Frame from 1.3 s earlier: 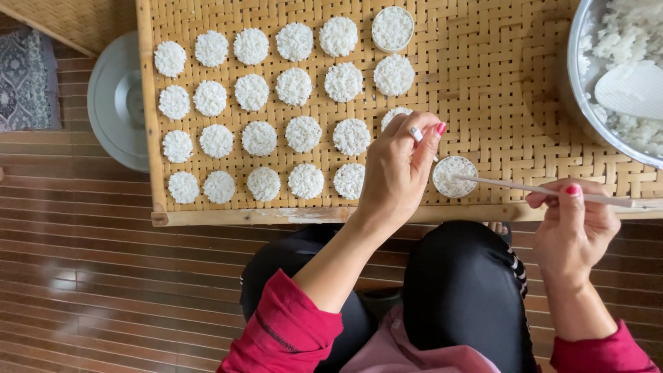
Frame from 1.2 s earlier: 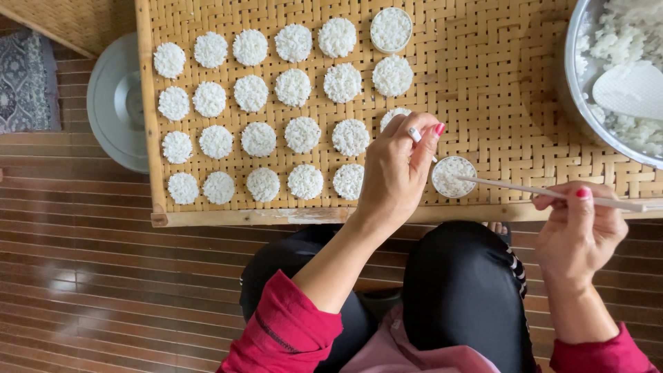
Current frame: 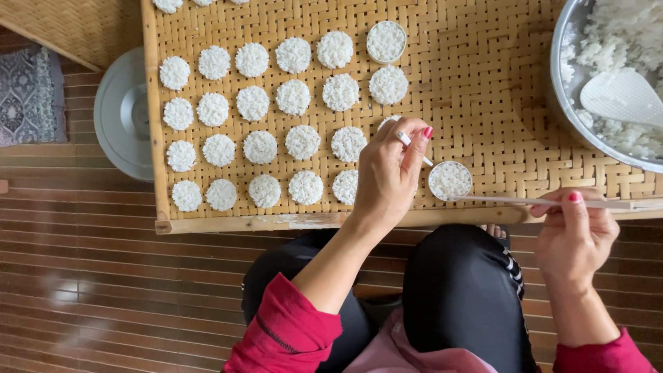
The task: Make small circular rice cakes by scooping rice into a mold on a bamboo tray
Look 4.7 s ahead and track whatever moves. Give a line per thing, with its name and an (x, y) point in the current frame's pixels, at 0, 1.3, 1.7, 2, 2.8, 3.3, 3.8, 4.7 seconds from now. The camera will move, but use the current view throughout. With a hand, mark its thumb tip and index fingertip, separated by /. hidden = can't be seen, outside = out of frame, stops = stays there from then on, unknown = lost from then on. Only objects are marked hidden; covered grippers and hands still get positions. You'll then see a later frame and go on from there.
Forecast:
white chopstick: (416, 150) (289, 81) (292, 77) (292, 78) (294, 79) (296, 80) (295, 81) (279, 78)
white chopstick: (541, 202) (475, 121) (461, 145) (455, 148) (462, 157) (462, 159) (442, 170) (493, 84)
left hand: (428, 133)/(426, 132) (232, 83)/(257, 72) (231, 80)/(258, 68) (231, 81)/(260, 69) (234, 83)/(264, 69) (236, 83)/(265, 69) (239, 85)/(263, 71) (217, 81)/(248, 67)
right hand: (571, 196)/(565, 201) (484, 104)/(482, 119) (468, 132)/(463, 143) (464, 138)/(459, 145) (475, 148)/(466, 153) (473, 152)/(467, 157) (450, 164)/(445, 168) (497, 64)/(483, 80)

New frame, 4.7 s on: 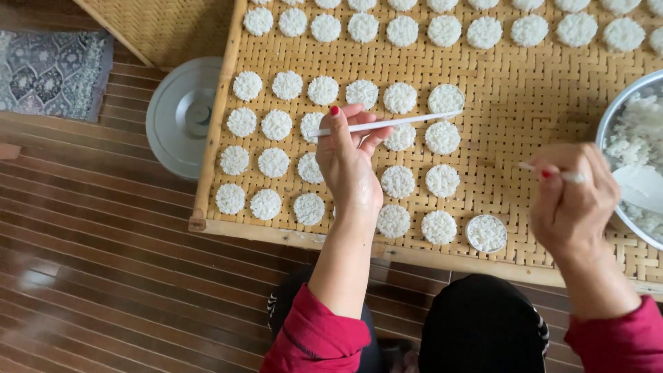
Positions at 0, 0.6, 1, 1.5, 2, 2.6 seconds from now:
white chopstick: (385, 123) (365, 112) stops
white chopstick: (547, 171) (501, 84) (506, 75) (497, 80) (502, 74) (548, 79)
round ring mold: (445, 100) (445, 92) (443, 94) (443, 92) (446, 87) (471, 80)
left hand: (336, 112)/(358, 108) (306, 104)/(332, 99) (306, 102)/(333, 99) (307, 101)/(335, 99) (309, 98)/(336, 96) (317, 101)/(338, 94)
right hand: (555, 156)/(537, 166) (459, 103)/(426, 86) (457, 103)/(431, 78) (454, 107)/(434, 71) (465, 95)/(441, 64) (478, 98)/(472, 33)

